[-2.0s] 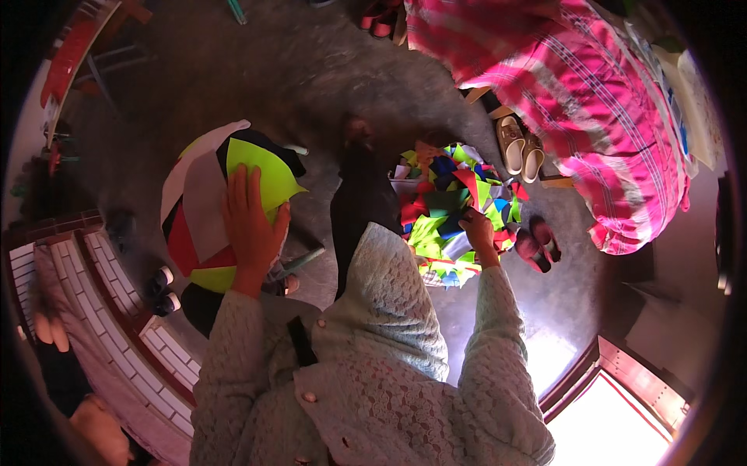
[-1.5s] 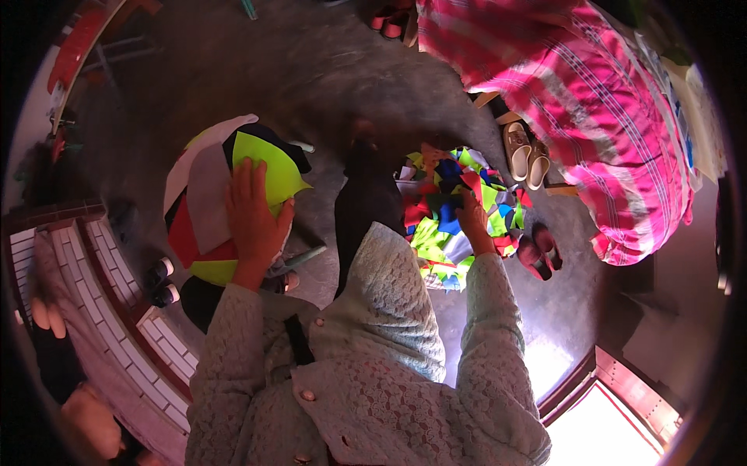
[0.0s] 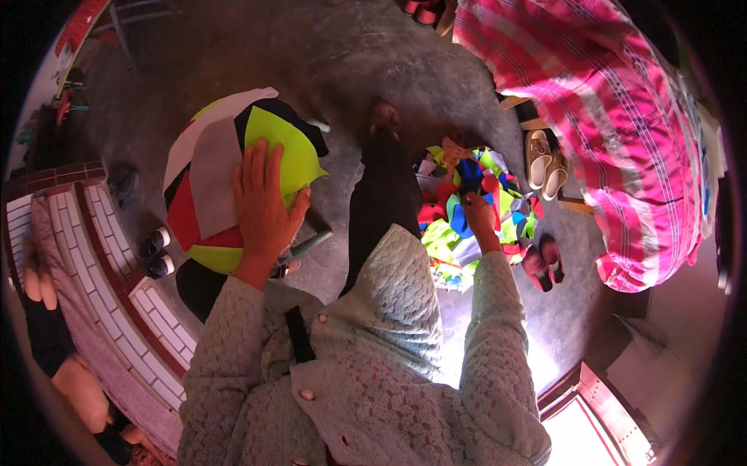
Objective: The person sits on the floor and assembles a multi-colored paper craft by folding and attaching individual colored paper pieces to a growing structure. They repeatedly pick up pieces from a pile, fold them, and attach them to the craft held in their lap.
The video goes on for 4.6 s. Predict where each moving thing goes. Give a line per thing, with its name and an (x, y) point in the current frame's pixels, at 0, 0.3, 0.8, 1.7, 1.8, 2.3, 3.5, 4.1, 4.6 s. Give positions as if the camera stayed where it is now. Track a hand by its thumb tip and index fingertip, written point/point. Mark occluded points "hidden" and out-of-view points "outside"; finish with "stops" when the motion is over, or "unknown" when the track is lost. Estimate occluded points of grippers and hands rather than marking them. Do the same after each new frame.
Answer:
dark green piece: (454, 207) (463, 204) (513, 217) (227, 393) (241, 397) (254, 362) (163, 292) (162, 301) (157, 306)
blue piece: (461, 221) (469, 220) (508, 233) (306, 383) (312, 384) (328, 356) (360, 293) stops
left hand: (303, 189)/(278, 148) (303, 188)/(279, 147) (303, 185)/(279, 145) (269, 304)/(260, 234) (291, 329)/(276, 250) (310, 305)/(296, 283) (208, 241)/(209, 238) (211, 247)/(206, 240) (213, 261)/(208, 256)
right hand: (465, 205)/(465, 197) (487, 208)/(487, 201) (541, 219)/(539, 214) (309, 329)/(302, 314) (311, 330)/(305, 320) (332, 305)/(330, 286) (372, 245)/(374, 226) (378, 241)/(377, 225) (386, 227)/(374, 225)

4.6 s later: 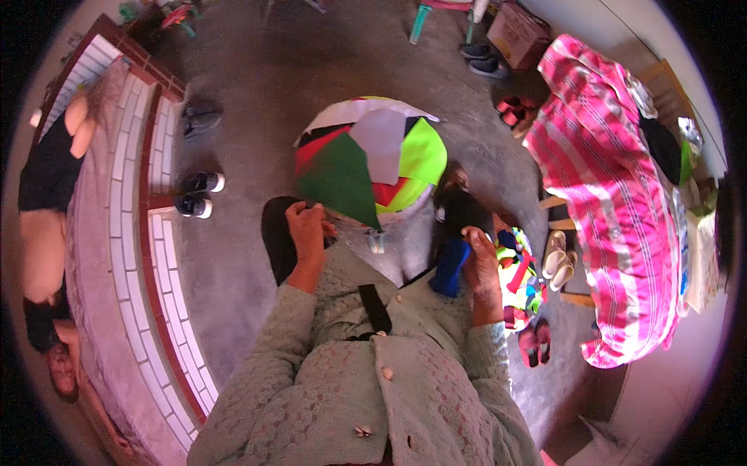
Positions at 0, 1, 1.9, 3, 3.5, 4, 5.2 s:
blue piece: (449, 267) (429, 265) (427, 254) (390, 189) stops
left hand: (317, 205)/(307, 202) (426, 261)/(428, 238) (420, 252)/(418, 244) (365, 193)/(358, 172) (368, 207)/(354, 182) (363, 220)/(350, 194) (421, 209)/(425, 176)
right hand: (476, 230)/(465, 230) (460, 251)/(459, 229) (447, 257)/(455, 235) (456, 251)/(460, 237) (457, 251)/(461, 236) unknown

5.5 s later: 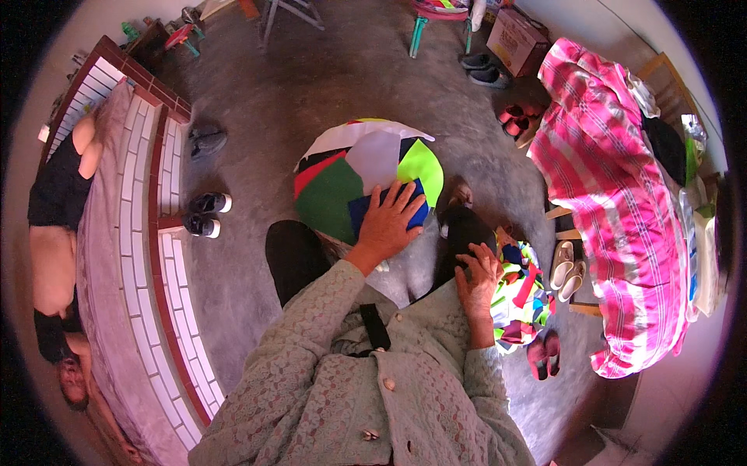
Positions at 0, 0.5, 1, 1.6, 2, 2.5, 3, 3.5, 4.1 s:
right hand: (460, 270)/(462, 257) (461, 271)/(463, 257) (461, 271)/(463, 258) (461, 270)/(464, 258) (461, 270)/(464, 257) (458, 270)/(462, 258) (456, 271)/(461, 259) (498, 280)/(503, 272) (476, 299)/(486, 282)

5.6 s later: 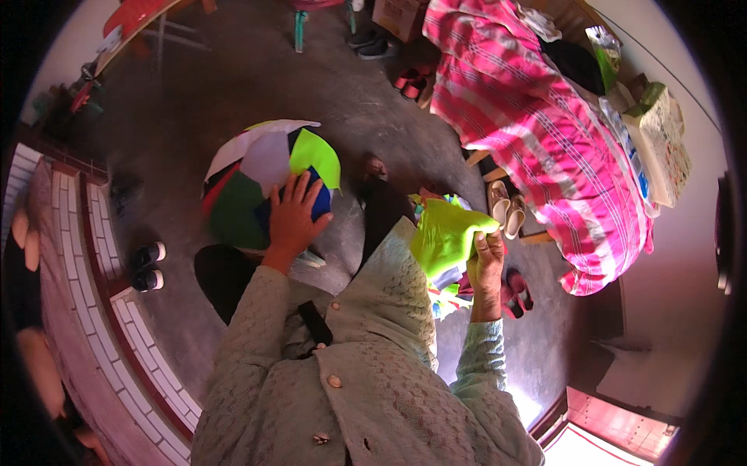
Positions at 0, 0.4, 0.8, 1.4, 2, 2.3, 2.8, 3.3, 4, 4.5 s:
neon yellow-green tapered piece: (447, 235) (396, 253) (381, 249) (285, 214) (228, 197) stops
left hand: (326, 214)/(318, 181) (367, 248)/(356, 195) (354, 246)/(351, 238) (273, 197)/(276, 180) (208, 166)/(214, 149) (206, 160)/(203, 141) (264, 184)/(240, 168) (265, 186)/(239, 168) (245, 186)/(226, 168) (315, 193)/(302, 166)
right hand: (480, 234)/(478, 218) (416, 241)/(410, 224) (398, 259)/(401, 229) (397, 237)/(395, 219) (399, 237)/(395, 221) (398, 238)/(394, 222) (398, 237)/(394, 222) (397, 240)/(394, 224) (385, 244)/(386, 225) (411, 253)/(410, 242)

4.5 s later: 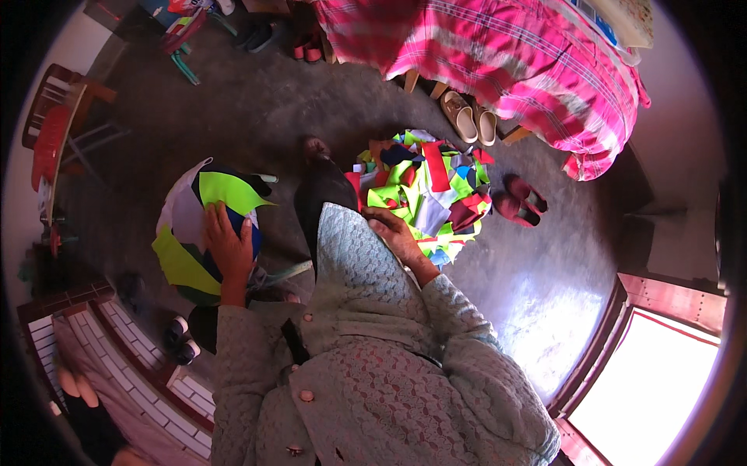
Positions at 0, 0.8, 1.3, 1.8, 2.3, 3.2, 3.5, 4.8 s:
maroon piece: (462, 216) (462, 216) (462, 216) (462, 216) (462, 216) (446, 215) (475, 203) (454, 208)
right hand: (370, 224)/(366, 212) (419, 234)/(418, 233) (415, 224)/(415, 225) (406, 241)/(407, 237) (457, 228)/(459, 228) (435, 219)/(437, 223) (469, 209)/(471, 203) (419, 237)/(420, 232)

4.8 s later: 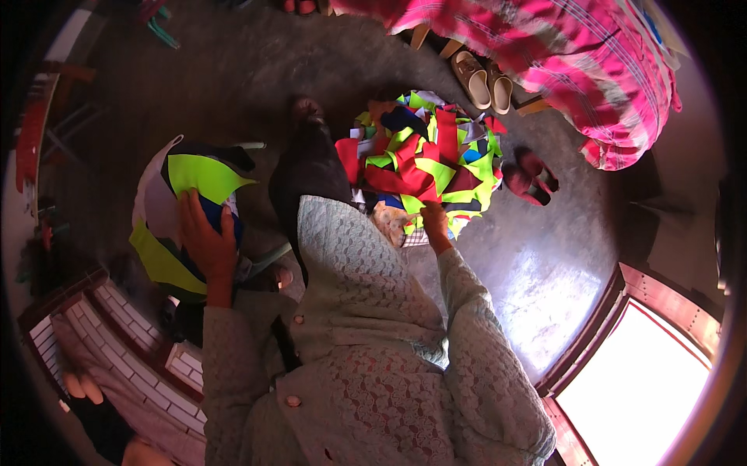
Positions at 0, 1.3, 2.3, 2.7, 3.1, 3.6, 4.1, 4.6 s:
long red strip: (413, 181) (468, 180) (100, 405) (73, 305) (103, 230) (156, 182) (149, 190) (149, 190)
right hand: (421, 210)/(423, 204) (488, 171)/(492, 156) unknown

